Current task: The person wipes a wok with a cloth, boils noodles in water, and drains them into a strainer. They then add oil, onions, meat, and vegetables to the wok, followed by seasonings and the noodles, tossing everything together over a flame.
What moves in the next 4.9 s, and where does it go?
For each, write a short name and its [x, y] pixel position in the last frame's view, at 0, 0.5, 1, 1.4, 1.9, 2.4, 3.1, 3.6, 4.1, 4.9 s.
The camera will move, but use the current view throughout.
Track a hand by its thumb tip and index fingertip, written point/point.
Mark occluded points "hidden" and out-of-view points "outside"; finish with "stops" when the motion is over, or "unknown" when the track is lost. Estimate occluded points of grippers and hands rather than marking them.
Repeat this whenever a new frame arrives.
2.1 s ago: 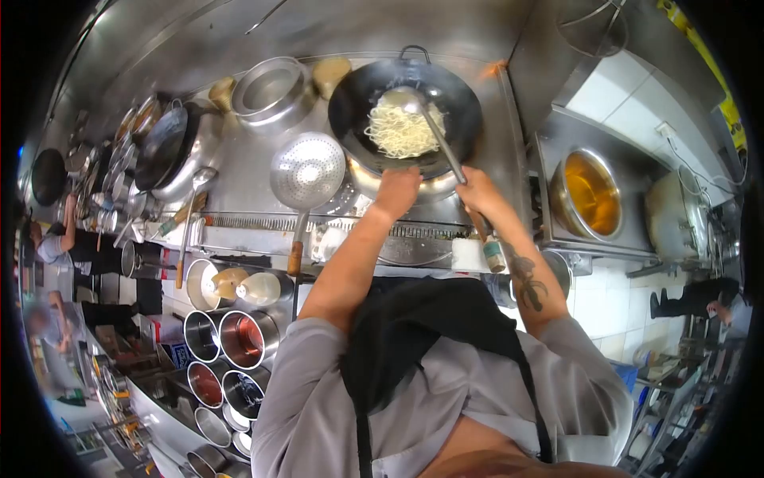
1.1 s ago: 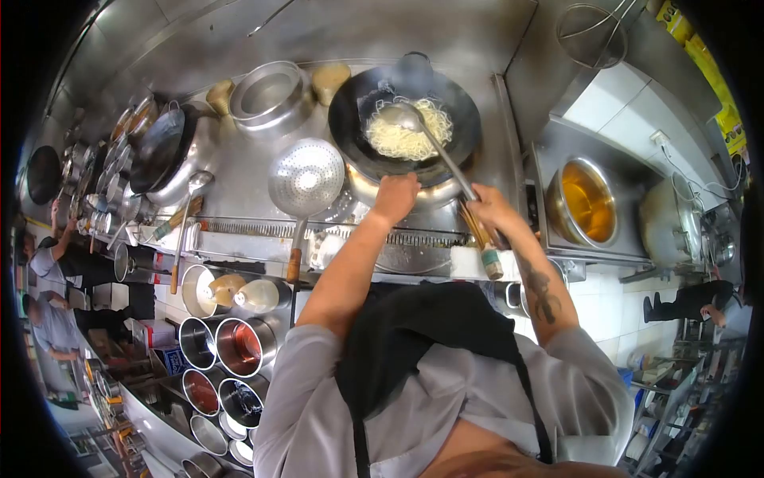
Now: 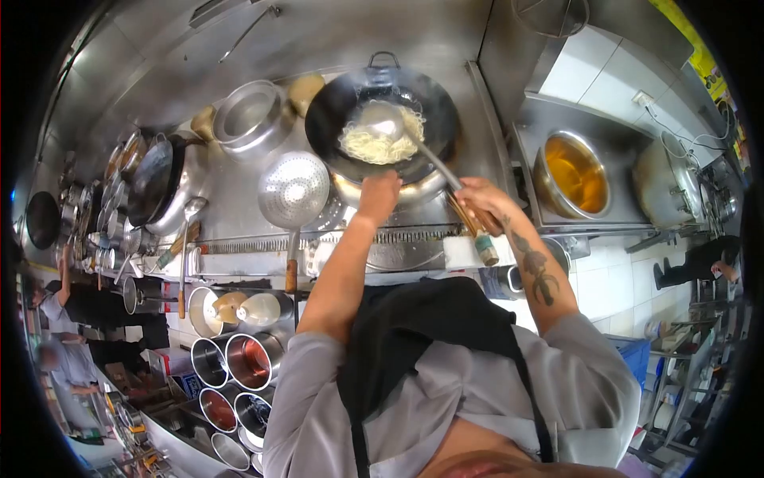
long steel ladle: [432, 158] [429, 151] [431, 140] [459, 152] [424, 163] [436, 161] [435, 160] [489, 146] [502, 197] [497, 198]
crumpled white cloth: [320, 256] [320, 256] [320, 256] [320, 256] [320, 256] [320, 256] [323, 253] [318, 254] [384, 273] [404, 296]
left hand: [402, 182]/[394, 184] [402, 181]/[395, 183] [399, 186]/[394, 178] [388, 200]/[383, 184] [400, 180]/[394, 183] [392, 199]/[388, 183] [330, 265]/[312, 244] [322, 261]/[310, 245] [375, 258]/[387, 252] [390, 294]/[387, 280]
right hand: [456, 195]/[450, 192] [449, 192]/[444, 186] [454, 197]/[453, 183] [475, 214]/[477, 208] [448, 200]/[449, 201] [456, 196]/[455, 197] [457, 199]/[452, 191] [498, 207]/[506, 189] [504, 248]/[511, 237] [419, 309]/[414, 291]

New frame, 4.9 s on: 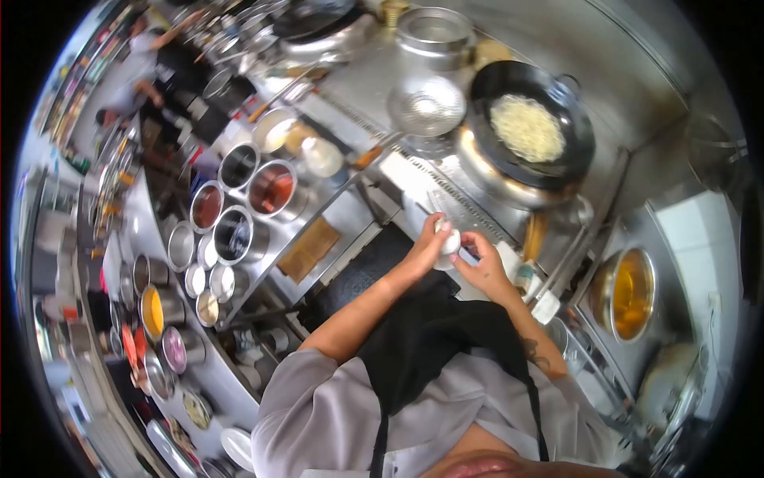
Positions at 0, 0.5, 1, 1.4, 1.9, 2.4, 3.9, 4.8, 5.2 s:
long steel ladle: [566, 255] [566, 255] [566, 255] [566, 255] [566, 255] [564, 257] [551, 171] [554, 165] [551, 161]
crumpled white cloth: [448, 239] [359, 306] [330, 315] [342, 279] [385, 232] [422, 198] [397, 171] [410, 175] [409, 173]
left hand: [442, 224]/[445, 217] [345, 297]/[344, 280] [313, 298]/[322, 294] [341, 269]/[344, 255] [406, 226]/[405, 220] [434, 198]/[435, 199] [404, 168]/[404, 169] [420, 177]/[420, 177] [417, 176]/[417, 174]
right hand: [451, 258]/[460, 242] [389, 286]/[386, 272] [353, 291]/[349, 274] [351, 264]/[346, 252] [451, 219]/[447, 199] [523, 307]/[537, 306] [544, 213]/[544, 212] [546, 208]/[547, 203] [549, 217]/[554, 204]

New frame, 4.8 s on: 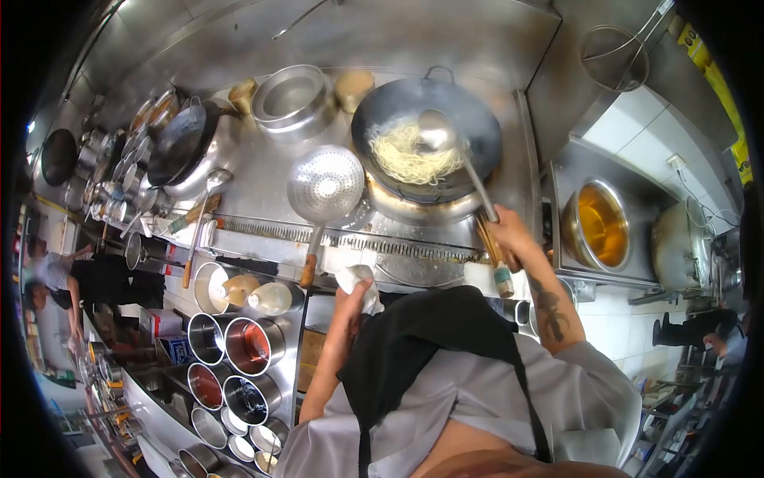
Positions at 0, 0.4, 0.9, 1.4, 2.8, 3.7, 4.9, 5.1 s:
black wok: [426, 140] [426, 140] [426, 140] [426, 140] [426, 140] [427, 139] [425, 155] [419, 161]
long steel ladle: [475, 179] [470, 176] [460, 171] [474, 179] [465, 186] [489, 182] [506, 169] [491, 165]
crumpled white cloth: [358, 286] [356, 284] [365, 281] [361, 279] [401, 245] [407, 199] [399, 235] [387, 247]
pile of pale noodles: [414, 151] [435, 146] [423, 146] [433, 147] [427, 145] [431, 147] [412, 162] [393, 172]
left hand: [367, 280]/[365, 274] [364, 280]/[362, 274] [371, 276]/[369, 269] [364, 272]/[367, 269] [380, 217]/[408, 225] [410, 183]/[412, 187] [401, 222]/[403, 224] [390, 235]/[392, 236]
right hand: [490, 227]/[488, 220] [496, 231]/[495, 214] [470, 219]/[471, 209] [488, 233]/[487, 226] [480, 232]/[477, 227] [489, 250]/[495, 241] [511, 240]/[521, 228] [502, 238]/[509, 227]

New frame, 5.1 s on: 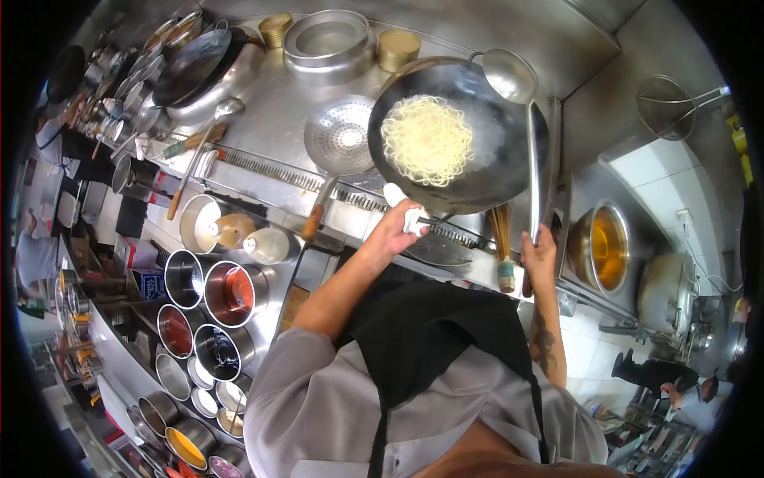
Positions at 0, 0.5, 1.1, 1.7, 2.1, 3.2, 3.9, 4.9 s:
black wok: [457, 136] [437, 133] [424, 117] [444, 115] [466, 134] [450, 121] [465, 124] [464, 115]
long steel ladle: [534, 161] [512, 134] [477, 66] [526, 61] [508, 166] [493, 64] [606, 163] [613, 293]
crumpled white cloth: [411, 215] [391, 222] [390, 219] [409, 226] [434, 233] [410, 228] [442, 190] [353, 197]
pile of pale noodles: [426, 140] [393, 141] [359, 134] [342, 142] stops
left hand: [417, 203]/[418, 204] [392, 209]/[395, 213] [386, 202]/[392, 206] [409, 209]/[418, 212] [438, 221]/[447, 223] [412, 213]/[431, 214] [448, 178]/[449, 182] [370, 214]/[358, 192]
right hand: [525, 234]/[532, 226] [546, 213]/[555, 188] [566, 105]/[553, 75] [608, 102]/[591, 66] [522, 192]/[516, 192] [598, 86]/[551, 63] [596, 255]/[609, 230] [590, 330]/[591, 321]

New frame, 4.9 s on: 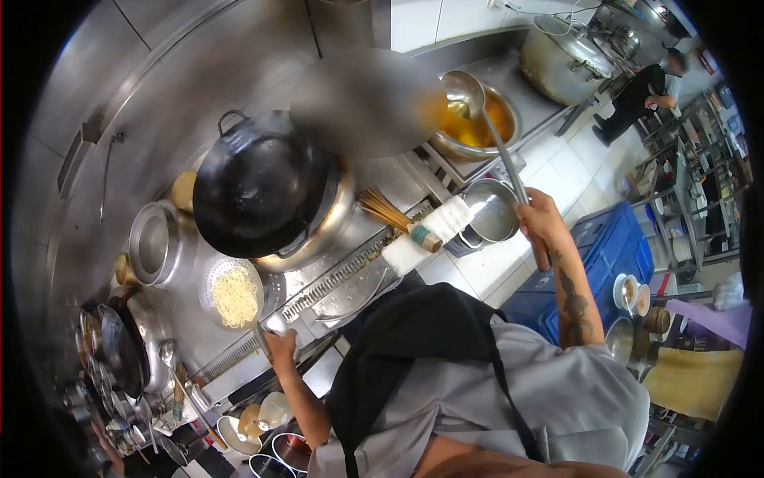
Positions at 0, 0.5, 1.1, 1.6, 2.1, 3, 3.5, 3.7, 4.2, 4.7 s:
long steel ladle: [503, 153] [515, 145] [329, 167] [324, 148] [486, 119] [376, 177] [320, 214] [333, 270] [324, 267] [318, 292]
crumpled white cloth: [277, 324] [298, 327] [296, 335] stops
left hand: [293, 326]/[274, 320] [306, 335]/[277, 328] [413, 306]/[400, 299] [437, 281]/[415, 268] [435, 279]/[417, 261] [397, 361]/[385, 360] outside outside outside outside
right hand: [520, 206]/[515, 195] [542, 193]/[529, 185] [372, 199]/[366, 196] [404, 191]/[388, 167] [526, 178]/[514, 161] [439, 200]/[425, 191] [359, 219]/[362, 219] [364, 272]/[370, 272] [353, 268]/[360, 269] [348, 290]/[347, 291]

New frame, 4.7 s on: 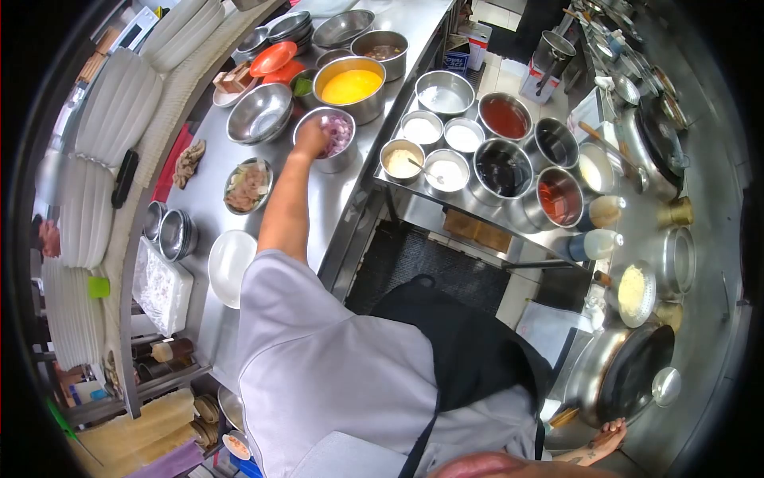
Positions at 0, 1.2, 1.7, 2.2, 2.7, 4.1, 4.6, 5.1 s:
long steel ladle: [640, 413] [634, 408] [634, 406] [633, 409] [633, 407] [609, 446] [623, 419] [623, 411]
handful of chopped red onion: hidden hidden [325, 128] [308, 130] [304, 120] [647, 388] [649, 389] hidden
left hand: [324, 130]/[325, 119] [330, 135]/[327, 124] [330, 132]/[331, 125] [311, 125]/[310, 120] [312, 113]/[310, 112] [675, 382]/[679, 384] [673, 394]/[681, 387] [653, 370]/[649, 368]
right hand: [626, 423]/[623, 419] [621, 418]/[620, 414] [620, 419]/[619, 413] [620, 422]/[620, 415] [618, 421]/[617, 414] [575, 464]/[583, 456] [599, 429]/[604, 427] [601, 427]/[604, 423]

